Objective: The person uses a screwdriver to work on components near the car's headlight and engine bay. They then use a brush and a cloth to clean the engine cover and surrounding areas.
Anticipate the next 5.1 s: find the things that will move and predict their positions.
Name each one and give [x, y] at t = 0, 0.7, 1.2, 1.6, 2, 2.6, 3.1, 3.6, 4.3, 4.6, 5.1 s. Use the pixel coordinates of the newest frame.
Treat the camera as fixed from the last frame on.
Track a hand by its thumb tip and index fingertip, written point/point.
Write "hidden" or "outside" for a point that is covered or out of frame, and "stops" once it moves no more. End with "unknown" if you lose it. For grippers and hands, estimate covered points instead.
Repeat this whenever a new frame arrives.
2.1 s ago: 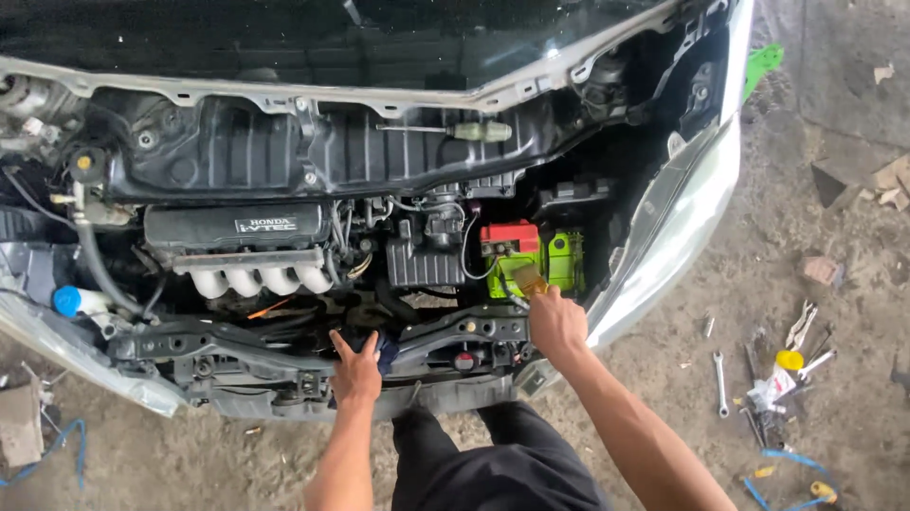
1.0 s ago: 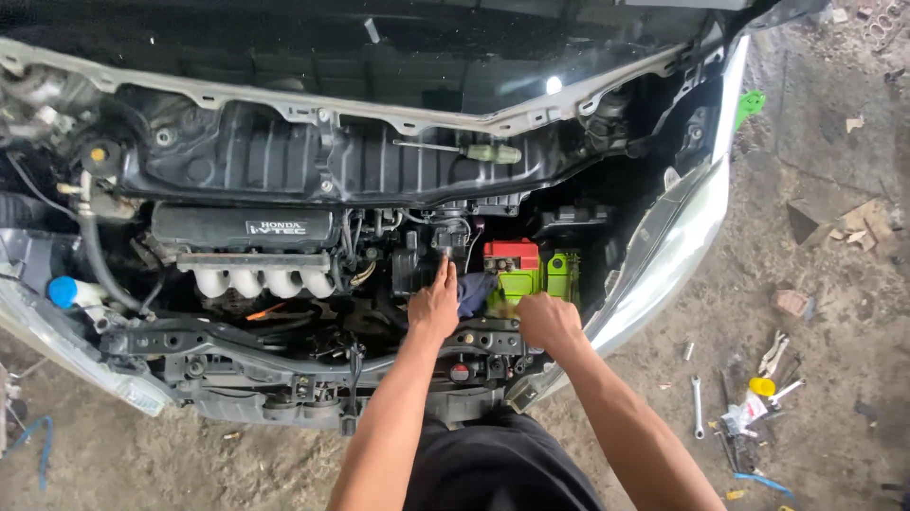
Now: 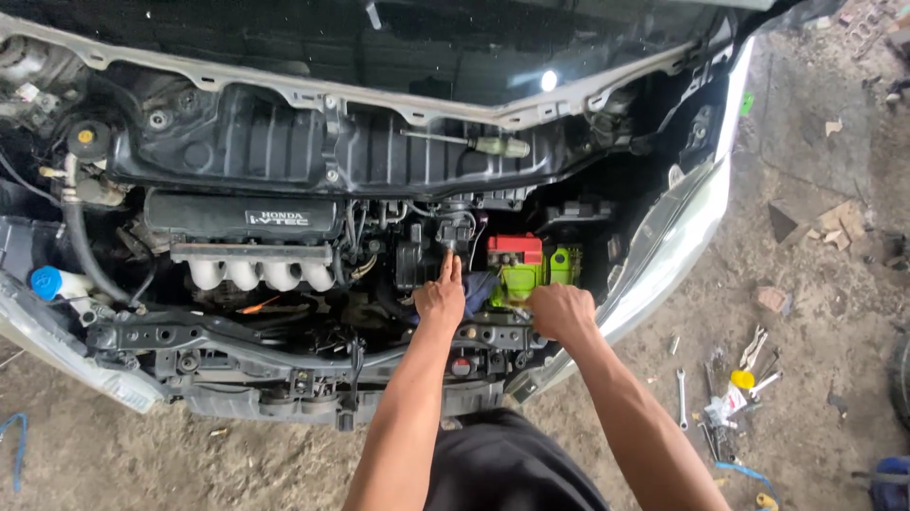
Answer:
yellow-handled paintbrush: [518, 304] [516, 319] [503, 319] [490, 317] [497, 317] [553, 283] [555, 304] [557, 310] [571, 274] [579, 260] [573, 303]
right hand: [538, 313]/[538, 314] [545, 335]/[540, 339] [518, 347]/[503, 331] [510, 341]/[499, 330] [516, 336]/[505, 324] [562, 323]/[553, 310] [566, 347]/[564, 345] [568, 332]/[557, 332] [586, 298]/[576, 285] [593, 291]/[588, 288] [591, 309]/[590, 308]

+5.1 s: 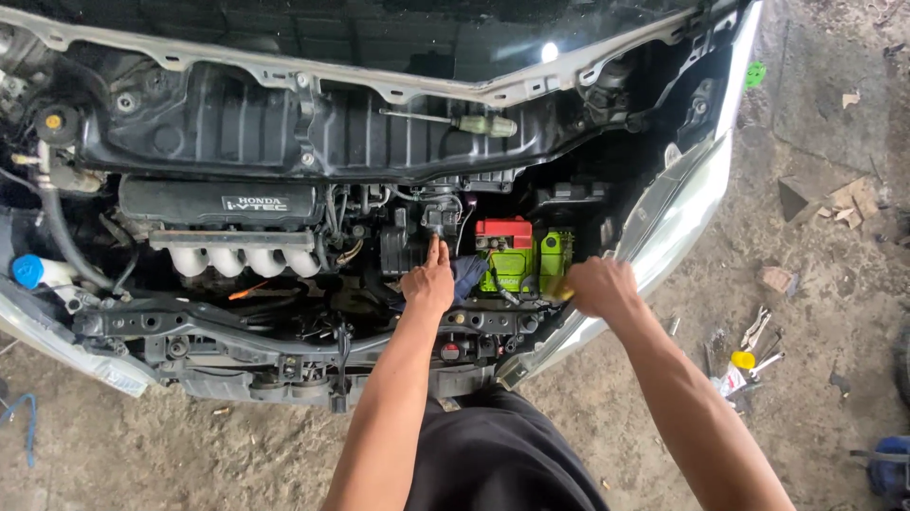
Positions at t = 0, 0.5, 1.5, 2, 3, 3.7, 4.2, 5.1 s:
yellow-handled paintbrush: [563, 290] [563, 255] [558, 267] [550, 294] [510, 269] [498, 286] [508, 279] [490, 279]
left hand: [437, 281]/[442, 248] [439, 279]/[443, 247] [440, 278]/[444, 248] [439, 281]/[443, 249] [440, 279]/[444, 248] [438, 266]/[444, 245] [435, 267]/[444, 245] [444, 243]/[440, 250]
right hand: [581, 296]/[580, 295] [586, 283]/[589, 281] [579, 275]/[588, 286] [582, 299]/[574, 303] [519, 303]/[515, 293] [523, 315]/[512, 303] [536, 311]/[520, 303] [488, 313]/[491, 297]

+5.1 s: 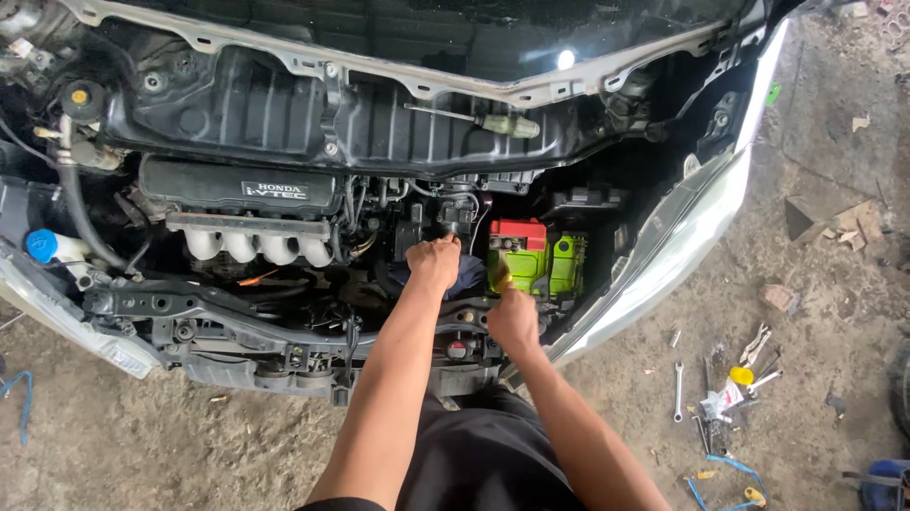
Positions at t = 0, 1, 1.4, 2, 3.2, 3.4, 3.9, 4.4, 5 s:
yellow-handled paintbrush: [502, 277] [515, 273] [516, 309] [551, 264] [585, 235] [594, 217] [560, 276] [565, 291] [559, 259]
left hand: [459, 238]/[454, 245] [452, 255]/[458, 239] [447, 261]/[456, 241] [445, 267]/[455, 244] [448, 275]/[457, 242] stops
right hand: [499, 310]/[502, 295] [503, 327]/[507, 291] [518, 353]/[513, 310] [541, 329]/[550, 287] [599, 258]/[588, 254] [609, 248]/[604, 253] [583, 280]/[579, 286] [574, 299]/[573, 291] [580, 297]/[562, 281]

